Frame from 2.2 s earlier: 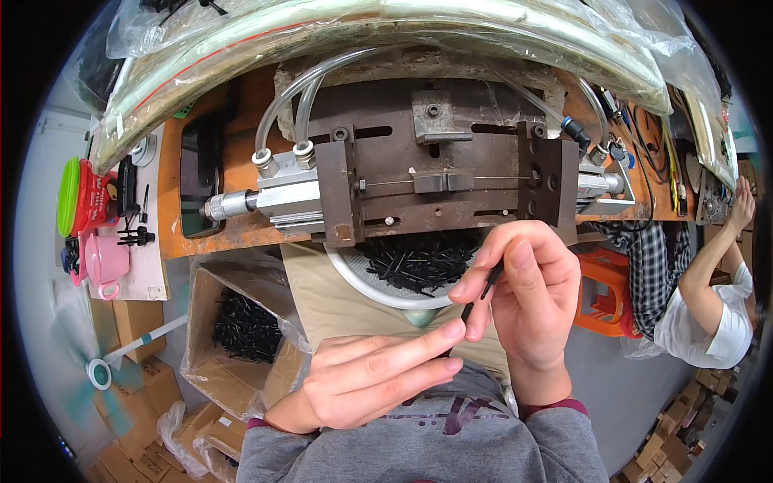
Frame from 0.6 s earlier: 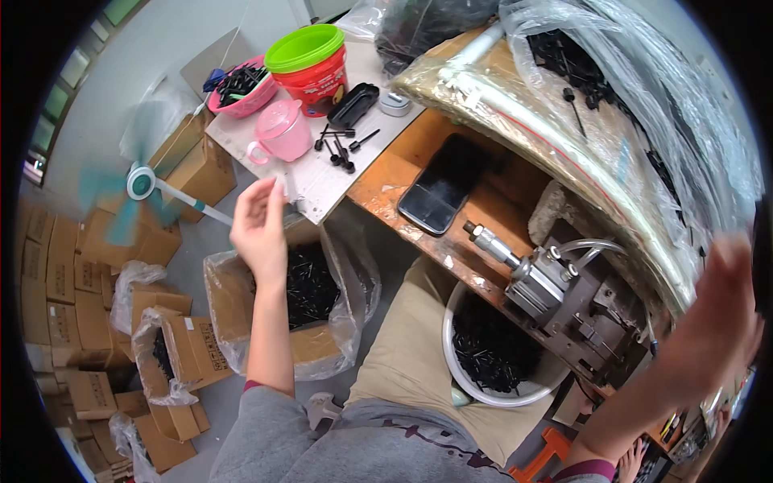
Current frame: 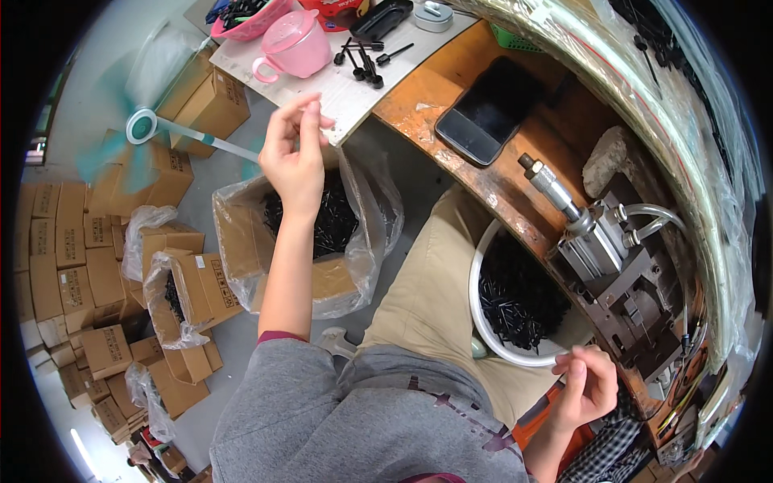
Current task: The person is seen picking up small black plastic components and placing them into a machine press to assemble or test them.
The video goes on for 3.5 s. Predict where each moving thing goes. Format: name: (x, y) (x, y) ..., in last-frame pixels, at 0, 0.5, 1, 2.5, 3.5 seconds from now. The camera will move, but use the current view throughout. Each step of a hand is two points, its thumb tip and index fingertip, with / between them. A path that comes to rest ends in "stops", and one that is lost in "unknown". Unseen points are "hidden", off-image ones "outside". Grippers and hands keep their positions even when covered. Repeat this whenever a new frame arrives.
bunch of black plastic pins: hidden hidden (721, 206) (744, 320) (631, 377)
left hand: (317, 106)/(316, 98) (445, 226)/(465, 216) (516, 305)/(551, 306) (578, 362)/(616, 349) (585, 340)/(604, 330)
right hand: (570, 358)/(575, 354) (736, 324)/(743, 311) (712, 198)/(726, 197) (746, 310)/(734, 305) (630, 365)/(627, 366)

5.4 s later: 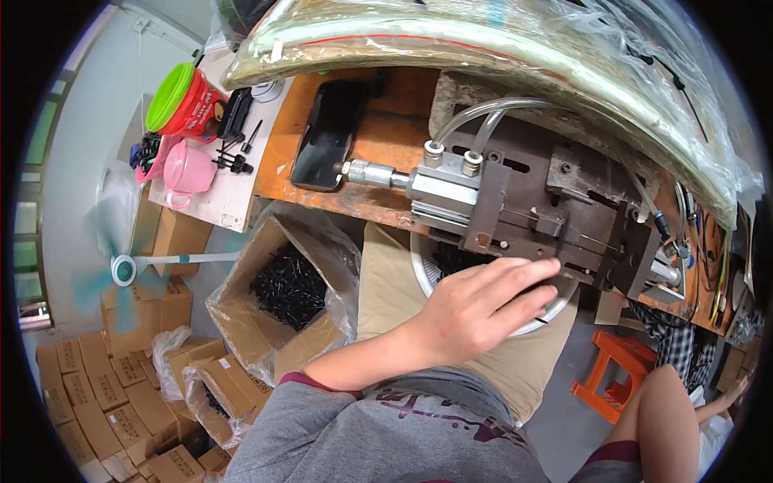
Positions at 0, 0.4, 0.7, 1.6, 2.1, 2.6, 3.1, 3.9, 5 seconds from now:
black plastic pin: (562, 239) (561, 216) (560, 214) hidden hidden hidden hidden hidden hidden
bunch of black plastic pins: hidden hidden (634, 56) (692, 80) (574, 331) (656, 331) (591, 366) (626, 360) (631, 347)
black plastic pin: hidden hidden hidden hidden (548, 299) (560, 216) (561, 215) hidden hidden
left hand: (535, 311)/(551, 289) (541, 287)/(546, 270) (535, 287)/(542, 272) (537, 331)/(543, 313) (529, 333)/(548, 292) (535, 288)/(544, 269) (541, 293)/(552, 270) (537, 290)/(546, 271) (529, 294)/(547, 274)

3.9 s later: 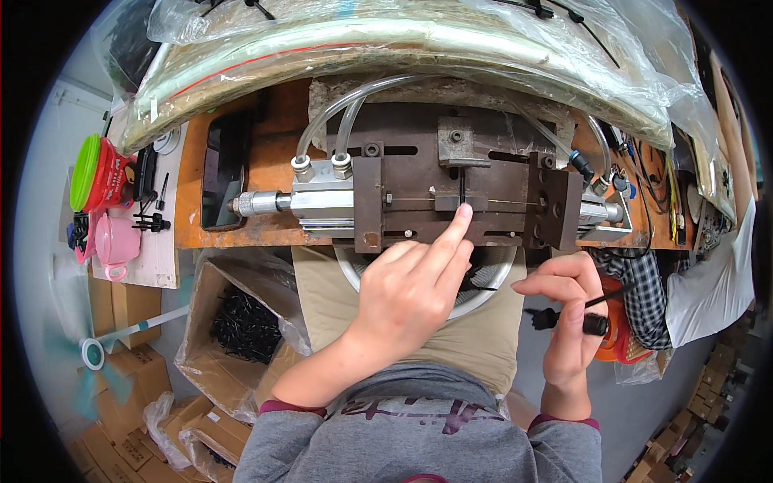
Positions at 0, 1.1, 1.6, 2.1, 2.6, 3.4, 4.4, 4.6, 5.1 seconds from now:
black plastic pin: (463, 188) (463, 198) (462, 214) hidden hidden hidden hidden hidden hidden
large clear plastic bag: (417, 12) (417, 12) (417, 12) (417, 12) (417, 12) (417, 12) (417, 12) outside hidden
white plastic basket: (425, 280) (425, 280) (425, 280) (425, 280) (425, 280) (425, 263) (438, 280) stops
left hand: (460, 268)/(461, 248) (452, 275)/(463, 251) (486, 329)/(492, 277) (456, 282)/(464, 260) (450, 274)/(458, 251) (402, 319)/(404, 312) unknown
right hand: (565, 301)/(522, 282) (542, 290)/(525, 265) (539, 286)/(544, 256) (519, 262)/(537, 236) (470, 304)/(472, 292) (427, 294)/(425, 276) (503, 356)/(500, 341) (560, 308)/(561, 285) unknown

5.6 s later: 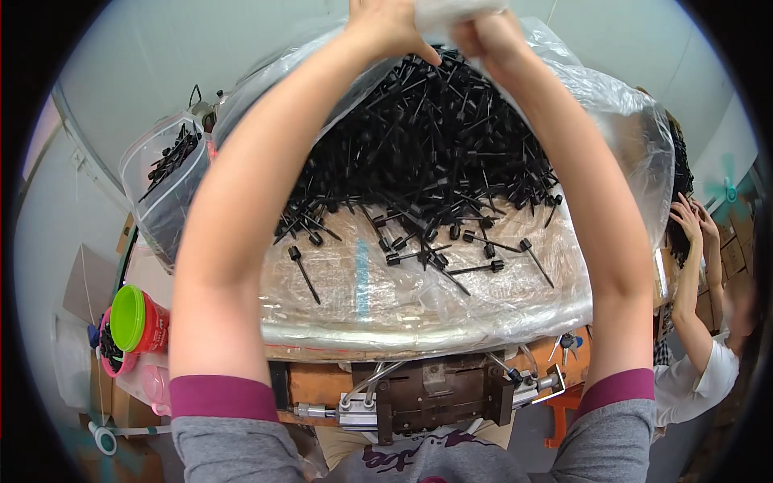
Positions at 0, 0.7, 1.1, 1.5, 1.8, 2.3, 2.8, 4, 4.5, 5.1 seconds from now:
large clear plastic bag: (423, 115) (408, 138) (403, 140) (427, 137) (430, 242) stops
white plastic basket: (425, 438) (425, 438) (425, 438) (425, 438) (425, 438) (425, 438) (425, 438) hidden (413, 412) (424, 441)
left hand: (411, 17)/outside (374, 62)/(401, 43) (294, 29)/(300, 19) (376, 145)/(394, 89) (509, 403)/(544, 333) outside (426, 480)/(430, 472) (393, 443)/(397, 430) (407, 445)/(413, 437) (468, 442)/(479, 436)
right hand: (446, 11)/(440, 21) (441, 61)/(435, 45) (464, 35)/(464, 24) (483, 81)/(483, 64) (389, 314)/(359, 298) outside outside (407, 466)/(400, 447) (423, 468)/(419, 452) (457, 336)/(458, 322)

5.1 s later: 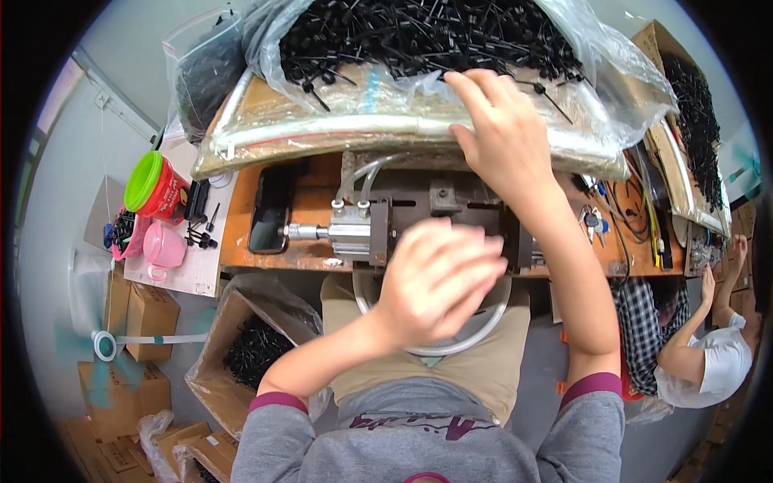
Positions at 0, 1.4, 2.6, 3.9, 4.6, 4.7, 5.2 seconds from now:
black plastic pin: hidden hidden (498, 191) (425, 213) (440, 233) stops
black plastic pin: hidden hidden hidden hidden (489, 78) (490, 76) (479, 216)
left hand: (477, 277)/(490, 259) (436, 56)/(405, 39) (441, 98)/(421, 91) (423, 289)/(428, 252) (441, 293)/(443, 275) (441, 290)/(442, 274) (451, 293)/(448, 254)
right hand: (458, 127)/(454, 97) (451, 72)/(454, 61) (494, 232)/(500, 208) (459, 242)/(465, 215) (489, 92)/(489, 70) (500, 88)/(498, 72) (509, 203)/(498, 193)

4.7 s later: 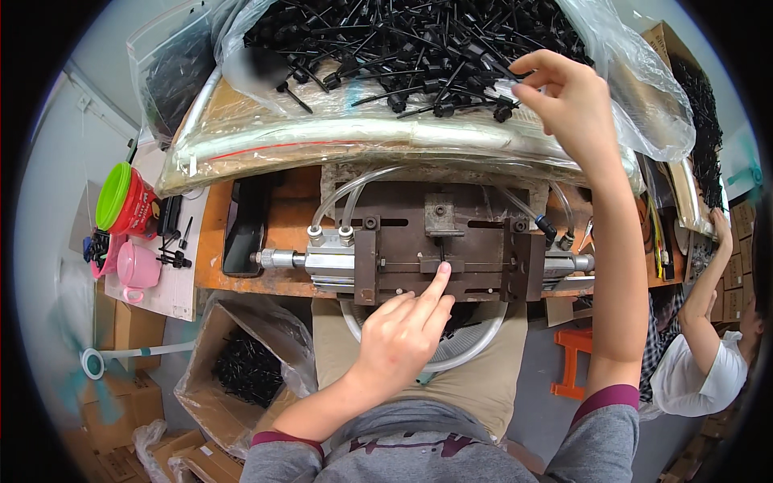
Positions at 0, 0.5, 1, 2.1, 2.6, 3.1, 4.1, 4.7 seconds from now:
black plastic pin: (507, 72) (495, 249) (446, 276) (443, 255) (441, 249) hidden hidden hidden
bunch of black plastic pins: hidden hidden hidden (547, 86) (583, 89) (509, 224) (507, 331) (491, 320)
black plastic pin: hidden hidden hidden hidden hidden hidden (442, 255) (441, 281)
left hand: (441, 318)/(443, 302) (454, 328)/(453, 286) (427, 315)/(430, 288) (444, 324)/(445, 307) (442, 321)/(442, 302) (471, 312)/(468, 285) (437, 320)/(442, 299) (467, 366)/(468, 334)
right hand: (518, 87)/(517, 68) (532, 235)/(519, 221) (486, 108)/(478, 72) (540, 85)/(538, 70) (587, 80)/(571, 80) (525, 217)/(509, 211) (508, 321)/(518, 286) (491, 315)/(508, 280)

